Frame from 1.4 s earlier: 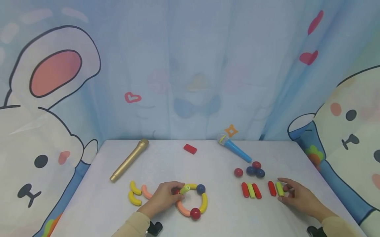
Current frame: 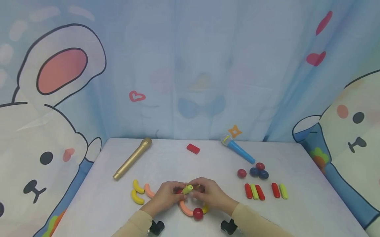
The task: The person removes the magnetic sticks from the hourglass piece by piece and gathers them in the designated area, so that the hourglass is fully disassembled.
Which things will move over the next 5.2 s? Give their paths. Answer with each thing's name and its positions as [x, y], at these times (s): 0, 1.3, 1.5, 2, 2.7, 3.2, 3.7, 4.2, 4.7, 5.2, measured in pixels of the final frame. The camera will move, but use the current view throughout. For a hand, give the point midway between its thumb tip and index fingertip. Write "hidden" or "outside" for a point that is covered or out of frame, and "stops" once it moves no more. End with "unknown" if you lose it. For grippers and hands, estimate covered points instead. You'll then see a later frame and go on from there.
lime green magnetic stick: [188, 190] [244, 188] [260, 186] [292, 192] stops
red magnetic ball: hidden [182, 192] [182, 192] [182, 192] [181, 192] [181, 195] [183, 196] [185, 200] [187, 200] [190, 204]
red magnetic ball: [198, 214] [198, 214] [198, 214] [198, 214] [198, 214] [199, 213] [206, 206] [208, 195] [207, 188] hidden
blue magnetic ball: [203, 189] [203, 189] [203, 189] [203, 189] [203, 189] [203, 189] [201, 182] [193, 179] [187, 177] [184, 180]
yellow curved magnetic stick: [194, 187] [194, 187] [194, 187] [194, 187] [194, 187] [192, 187] [190, 184] [185, 184] [183, 185] [182, 195]
yellow curved magnetic stick: [205, 209] [205, 209] [205, 209] [205, 209] [205, 209] [208, 203] [209, 193] [202, 183] [199, 178] [195, 179]
pink curved magnetic stick: [185, 209] [185, 209] [185, 209] [185, 209] [185, 209] [186, 210] [193, 208] [197, 206] [200, 201] [200, 203]
left hand: [198, 189] [199, 192] [199, 192] [198, 192] [199, 192] [196, 195] [198, 197] stops
right hand: [201, 187] [251, 184] [267, 184] [296, 190] [299, 191] [306, 191] [256, 190] [217, 193] [216, 187] [209, 190]

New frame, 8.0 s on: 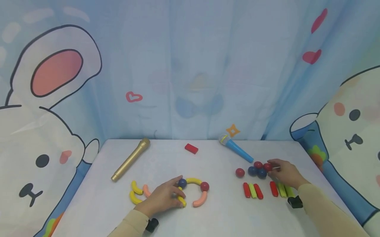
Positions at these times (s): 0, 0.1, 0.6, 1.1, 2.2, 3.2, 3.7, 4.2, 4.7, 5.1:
blue magnetic ball: [182, 183] [182, 183] [182, 183] [182, 183] [183, 180] [183, 175] [183, 175] [183, 175] [183, 176] [177, 185]
yellow curved magnetic stick: [181, 197] [181, 197] [181, 197] [180, 197] [180, 194] [175, 197] [161, 192] [151, 189] stops
left hand: [196, 199] [196, 199] [196, 199] [197, 196] [195, 188] [191, 195] [177, 189] [167, 186] [187, 176] [194, 184]
right hand: [276, 167] [276, 167] [259, 164] [212, 187] [210, 185] [210, 185] stops

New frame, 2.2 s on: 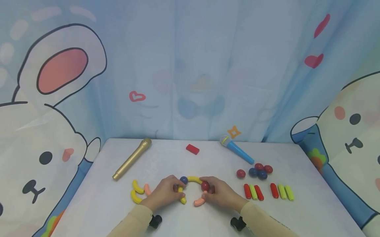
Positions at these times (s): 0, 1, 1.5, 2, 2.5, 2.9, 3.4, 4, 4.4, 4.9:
red magnetic ball: [205, 186] [204, 187] [204, 187] [204, 186] [203, 186] [201, 185] [199, 184] [192, 183] stops
blue magnetic ball: [184, 180] [184, 175] [184, 175] [184, 175] [183, 176] [178, 185] [181, 199] [192, 206] [194, 208] [196, 207]
yellow curved magnetic stick: [181, 194] [176, 197] [162, 191] [152, 188] stops
yellow curved magnetic stick: [194, 179] [195, 177] [195, 176] [195, 177] [194, 177] [190, 180] [188, 187] [187, 195] stops
pink curved magnetic stick: [201, 200] [201, 202] [201, 202] [201, 202] [202, 202] [203, 200] [207, 193] [202, 182] [204, 184] [204, 184]
left hand: [196, 189] [192, 196] [178, 189] [168, 185] [188, 177] [195, 184] [195, 189] [201, 196] [201, 199] [202, 200]
right hand: [211, 186] [211, 185] [211, 185] [211, 185] [210, 185] [211, 183] [215, 186] [213, 187] [202, 205] [204, 205]

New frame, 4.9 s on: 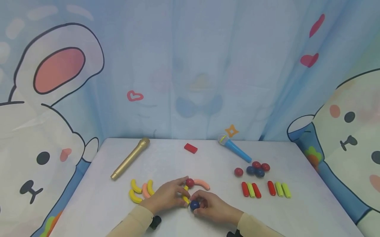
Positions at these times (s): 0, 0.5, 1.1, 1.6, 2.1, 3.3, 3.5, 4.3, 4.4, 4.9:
blue magnetic ball: [195, 205] [241, 176] [276, 169] stops
yellow curved magnetic stick: [185, 196] [185, 197] [186, 197] [185, 197] [185, 197] [182, 199] [182, 199] [178, 200] [175, 199] [158, 190]
left hand: [200, 199] [200, 200] [199, 199] [200, 200] [200, 200] [198, 197] [198, 197] [194, 197] [191, 196] [174, 188]
right hand: [203, 203] [246, 175] [281, 169] [282, 169] [275, 166] [202, 184] stops

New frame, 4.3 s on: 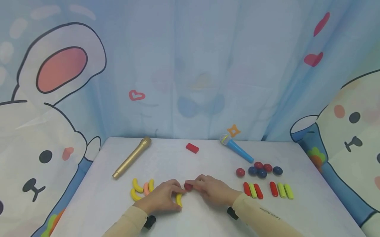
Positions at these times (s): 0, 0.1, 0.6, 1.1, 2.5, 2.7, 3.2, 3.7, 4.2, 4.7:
red magnetic ball: [188, 186] [188, 187] [189, 186] [189, 186] [198, 200] [197, 199] [198, 200] [198, 200] [206, 194] hidden
yellow curved magnetic stick: [179, 199] [176, 198] [159, 189] [158, 188] [157, 185] [157, 185] [157, 185] hidden hidden hidden
pink curved magnetic stick: hidden hidden hidden [199, 187] [192, 191] [192, 191] [186, 191] [163, 190] stops
left hand: [195, 197] [192, 196] [175, 187] [174, 185] [204, 192] [205, 192] [199, 193] [177, 190] stops
right hand: [201, 186] [201, 186] [202, 184] [206, 181] [206, 198] [206, 198] [205, 199] [206, 199] [215, 190] unknown

